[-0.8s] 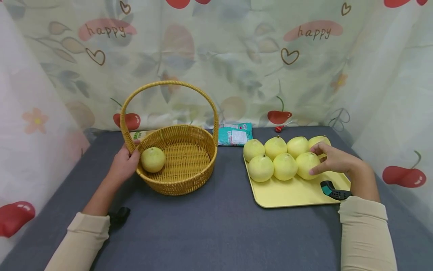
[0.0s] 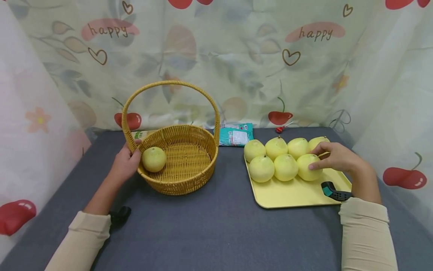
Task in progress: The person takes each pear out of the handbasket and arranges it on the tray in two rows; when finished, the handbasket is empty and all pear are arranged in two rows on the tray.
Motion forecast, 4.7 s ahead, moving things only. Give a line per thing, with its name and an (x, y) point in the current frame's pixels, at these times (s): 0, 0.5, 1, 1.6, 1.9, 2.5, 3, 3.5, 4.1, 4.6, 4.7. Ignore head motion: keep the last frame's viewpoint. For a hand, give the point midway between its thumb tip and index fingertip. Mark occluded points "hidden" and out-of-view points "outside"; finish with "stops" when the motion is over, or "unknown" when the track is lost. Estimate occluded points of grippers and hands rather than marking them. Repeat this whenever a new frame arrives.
yellow-green pear: (154, 159) (154, 159) (154, 159) (154, 159) (154, 159) (153, 160) (154, 160) (157, 161) (164, 157) (168, 155) (170, 153)
right hand: (305, 160) (305, 160) (289, 146) (197, 154) (170, 153) (156, 156) (156, 158) (158, 156) (166, 152) (170, 150) (172, 149)

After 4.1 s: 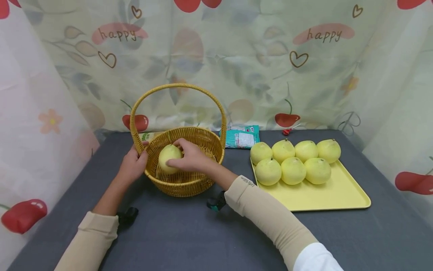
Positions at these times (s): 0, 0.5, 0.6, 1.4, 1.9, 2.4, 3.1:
yellow-green pear: (170, 159) (174, 157) (176, 155) (200, 147) (228, 146) (277, 136) (341, 146)
right hand: (172, 153) (177, 151) (178, 150) (202, 143) (230, 141) (279, 131) (338, 140)

